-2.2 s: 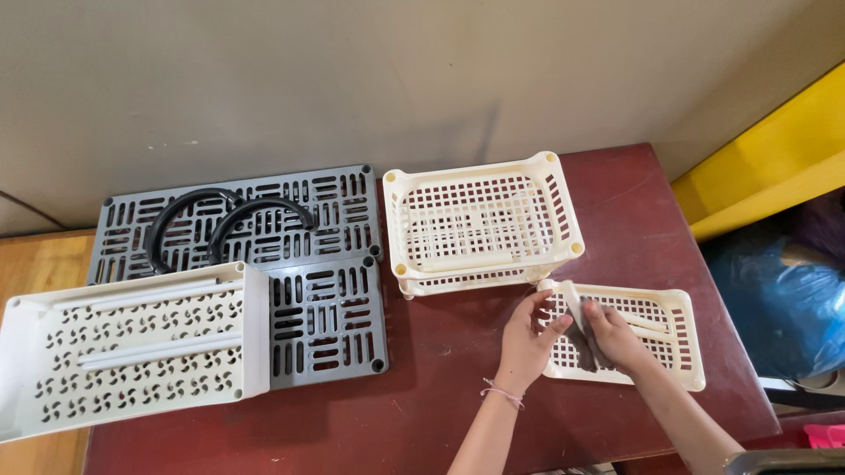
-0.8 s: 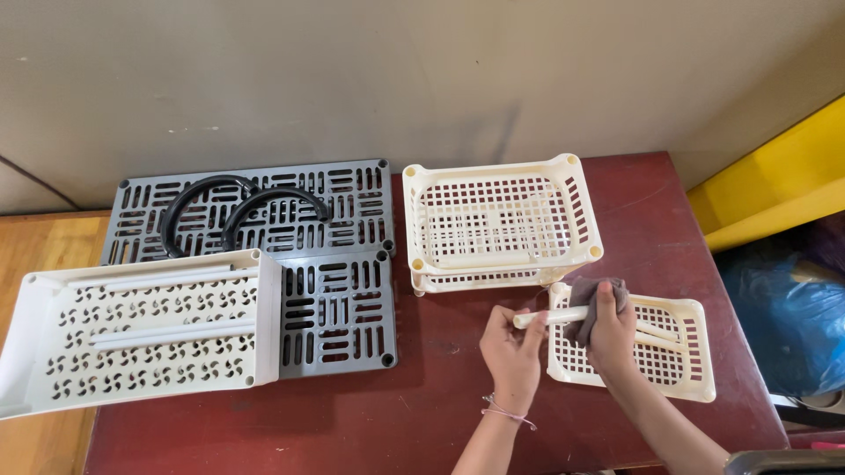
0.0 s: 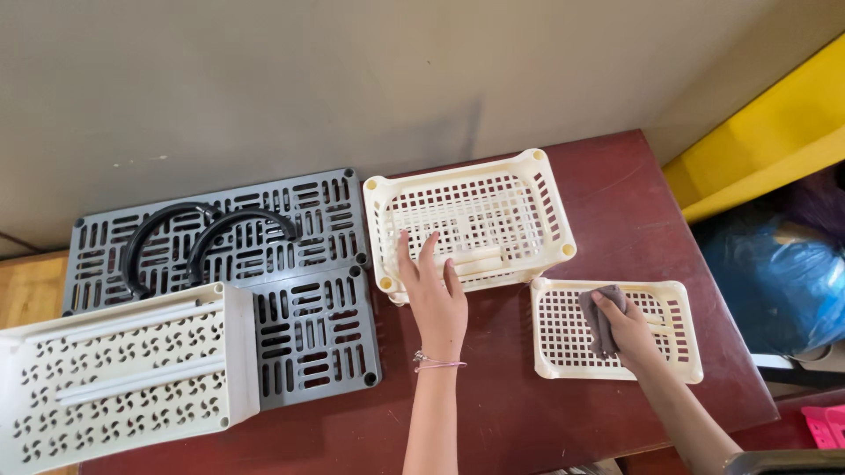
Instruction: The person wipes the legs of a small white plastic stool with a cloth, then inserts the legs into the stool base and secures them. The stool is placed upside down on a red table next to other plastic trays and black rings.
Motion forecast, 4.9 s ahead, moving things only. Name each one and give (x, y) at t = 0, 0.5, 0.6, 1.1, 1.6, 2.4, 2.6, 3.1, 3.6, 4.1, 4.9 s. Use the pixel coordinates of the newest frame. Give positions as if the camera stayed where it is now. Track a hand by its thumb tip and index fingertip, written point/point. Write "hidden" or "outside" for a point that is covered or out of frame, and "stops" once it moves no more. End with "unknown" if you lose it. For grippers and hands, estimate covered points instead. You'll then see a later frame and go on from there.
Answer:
grey-brown cloth: (601, 317) (692, 325) (683, 326) (621, 325) (598, 325) (617, 304) (606, 304) (611, 297) (607, 291) (601, 288) (600, 290)
short cream plastic leg: (467, 257) (456, 272) stops
short cream plastic leg: (656, 330) (656, 330) (656, 330) (609, 330) (593, 334) (628, 329) (616, 321) (616, 334) (616, 331) (603, 329) (606, 323)
left hand: (450, 260)/(437, 235) (581, 369)/(584, 341) (568, 374)/(571, 354) (563, 376)/(570, 370) (563, 352)/(559, 325) (595, 357)/(583, 343) (588, 353)/(576, 336) (600, 349)/(594, 348) (606, 350)/(599, 346) (596, 354)/(578, 344) (610, 355)/(593, 343)
right hand: (599, 295)/(593, 300) (676, 327)/(692, 312) (670, 328)/(685, 311) (620, 333)/(618, 317) (589, 330)/(591, 308) (658, 285)/(635, 262) (641, 289)/(615, 269) (638, 264)/(604, 269) (619, 264)/(603, 272) (596, 274)/(595, 260) (594, 266)/(586, 271)

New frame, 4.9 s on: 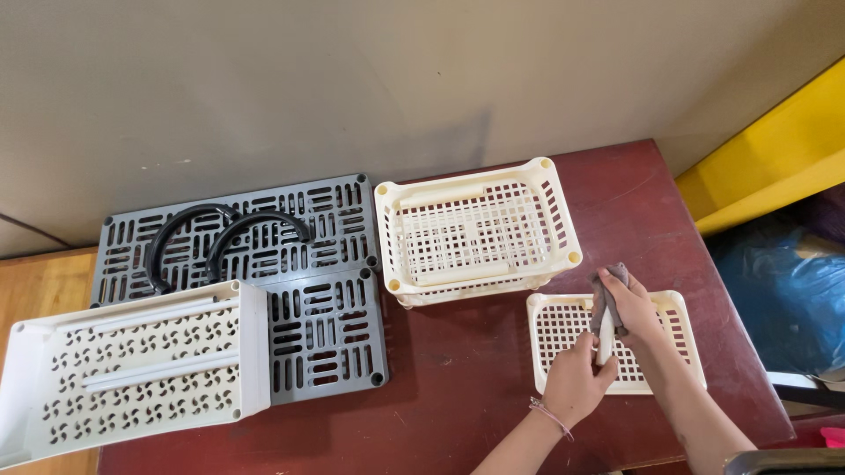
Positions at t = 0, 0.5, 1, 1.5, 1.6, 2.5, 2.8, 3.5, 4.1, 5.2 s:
grey-brown cloth: (609, 296) (606, 290) (609, 293) (592, 317) (591, 311) (581, 316) (590, 306) (583, 314) (591, 308) (599, 297)
short cream plastic leg: (606, 327) (596, 321) (600, 325) (587, 335) (589, 334) (577, 325) (581, 338) (578, 336) (582, 338) (589, 324)
left hand: (616, 362)/(599, 349) (598, 351)/(586, 343) (601, 356)/(596, 357) (577, 349)/(585, 365) (589, 356)/(595, 370) (577, 353)/(581, 369) (582, 370)/(574, 377) (583, 365)/(570, 367) (587, 364)/(573, 362) (594, 349)/(579, 355)
right hand: (603, 271)/(595, 276) (611, 279)/(614, 266) (596, 284)/(594, 279) (596, 293)/(590, 299) (583, 294)/(580, 289) (600, 291)/(581, 291) (580, 289)/(586, 279) (605, 286)/(587, 276) (602, 291)/(594, 278) (609, 279)/(603, 266)

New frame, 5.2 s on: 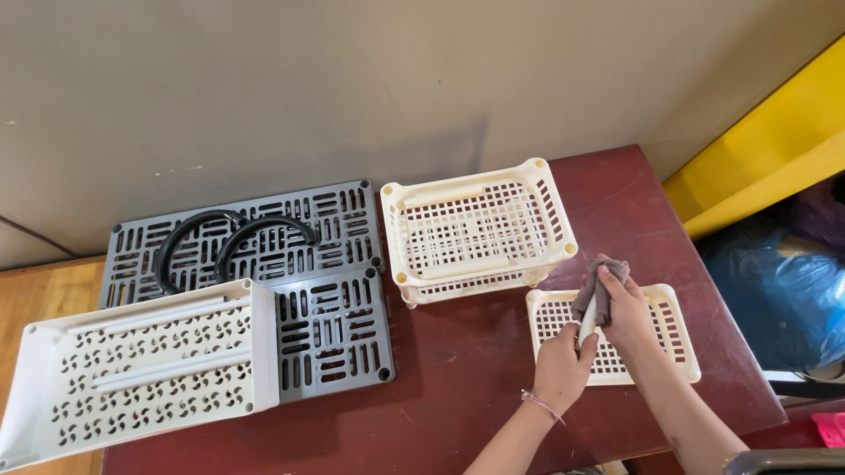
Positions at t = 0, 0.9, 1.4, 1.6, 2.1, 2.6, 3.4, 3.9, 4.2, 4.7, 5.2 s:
grey-brown cloth: (598, 289) (585, 307) (594, 307) (615, 296) (607, 296) (592, 323) (564, 343) (581, 318) (619, 296) (602, 302) (604, 295)
short cream plastic leg: (590, 314) (584, 309) (589, 319) (598, 325) (597, 317) (576, 296) (556, 341) (568, 329) (565, 312) (590, 323) (590, 316)
left hand: (596, 336)/(582, 343) (588, 328)/(578, 317) (579, 335)/(588, 350) (586, 343)/(590, 355) (592, 353)/(581, 352) (572, 329)/(550, 318) (552, 348)/(547, 340) (553, 343)/(543, 345) (546, 336)/(543, 340) (589, 353)/(579, 343) (582, 338)/(563, 329)
right hand: (607, 271)/(601, 259) (594, 284)/(584, 286) (602, 289)/(590, 295) (618, 281)/(607, 286) (611, 278)/(601, 286) (580, 325)/(575, 313) (574, 355)/(552, 332) (591, 329)/(571, 301) (618, 284)/(609, 277) (608, 280)/(599, 283) (602, 279)/(597, 281)

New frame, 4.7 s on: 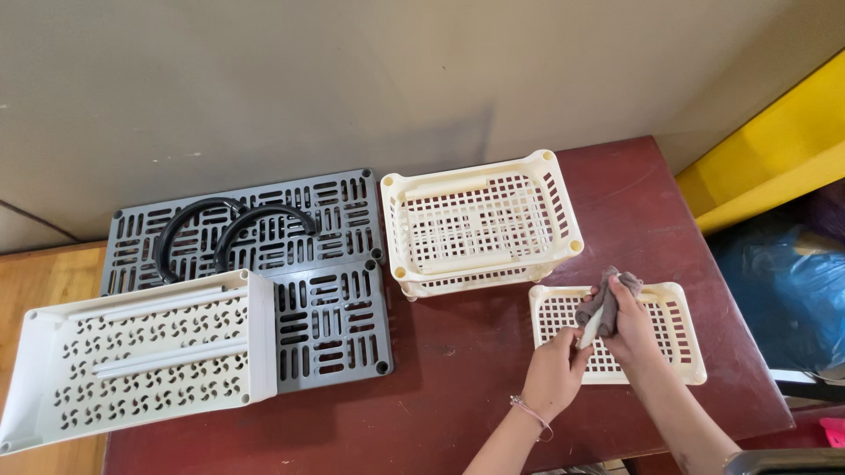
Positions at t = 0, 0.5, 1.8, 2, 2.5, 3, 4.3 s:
grey-brown cloth: (607, 300) (609, 292) (595, 303) (598, 302) (584, 315) (578, 315) (653, 321)
short cream plastic leg: (594, 321) (593, 314) (591, 295) (593, 300) (587, 302) (575, 327) (480, 242)
left hand: (591, 351)/(581, 340) (585, 335)/(565, 325) (587, 341)/(574, 336) (586, 345)/(576, 344) (567, 337)/(550, 334) (546, 354)/(546, 352) (447, 259)/(447, 240)
right hand: (615, 278)/(605, 280) (608, 276)/(603, 278) (586, 294)/(586, 292) (587, 292)/(588, 289) (568, 306)/(565, 319) (581, 302)/(562, 318) (647, 300)/(647, 301)

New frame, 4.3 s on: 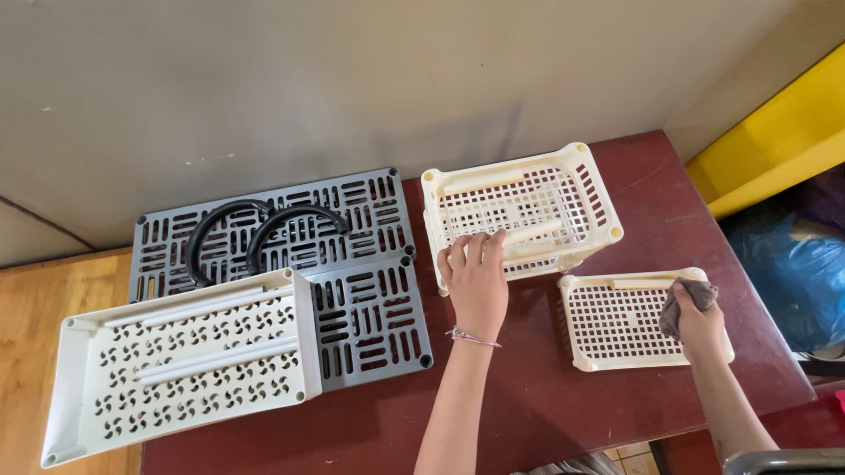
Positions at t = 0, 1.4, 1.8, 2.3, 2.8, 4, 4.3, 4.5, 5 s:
grey-brown cloth: (684, 306) (620, 312) (636, 297) (638, 285) (655, 263) (657, 269) (636, 274) (633, 279) (618, 276)
short cream plastic leg: (643, 282) (620, 299) (607, 286) (626, 278) (647, 296) (650, 291) (628, 276) (630, 284) (613, 313)
left hand: (499, 252)/(501, 233) (599, 337)/(590, 302) (588, 316)/(583, 306) (619, 318)/(608, 311) (649, 321)/(646, 335) (641, 315)/(645, 333) (615, 309)/(614, 316) (631, 323)/(616, 336) (621, 336)/(606, 353)
right hand: (677, 286)/(676, 287) (621, 319)/(608, 298) (624, 305)/(642, 266) (669, 275)/(629, 273) (676, 240)/(649, 252) (681, 229)/(648, 250) (639, 261)/(630, 255) (647, 258)/(621, 270) (621, 261)/(610, 263)

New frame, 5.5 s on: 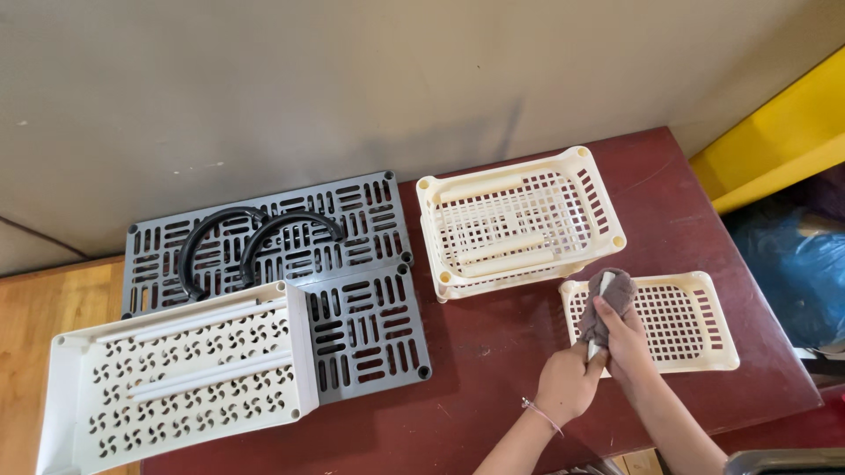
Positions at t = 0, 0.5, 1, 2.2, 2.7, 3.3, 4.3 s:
grey-brown cloth: (606, 303) (629, 299) (574, 317) (572, 307) (566, 306) (570, 301) (594, 292)
short cream plastic leg: (598, 314) (601, 328) (573, 312) (568, 308) (566, 301) (567, 301) (583, 303)
left hand: (606, 352)/(593, 359) (593, 361)/(581, 369) (567, 356)/(552, 354) (554, 342)/(535, 342) (550, 339)/(533, 335) (555, 343)/(536, 338) (565, 347)/(545, 342)
right hand: (601, 297)/(597, 290) (647, 278)/(619, 279) (574, 314)/(565, 301) (568, 292)/(563, 285) (561, 295)/(560, 287) (560, 292)/(562, 285) (580, 284)/(581, 273)

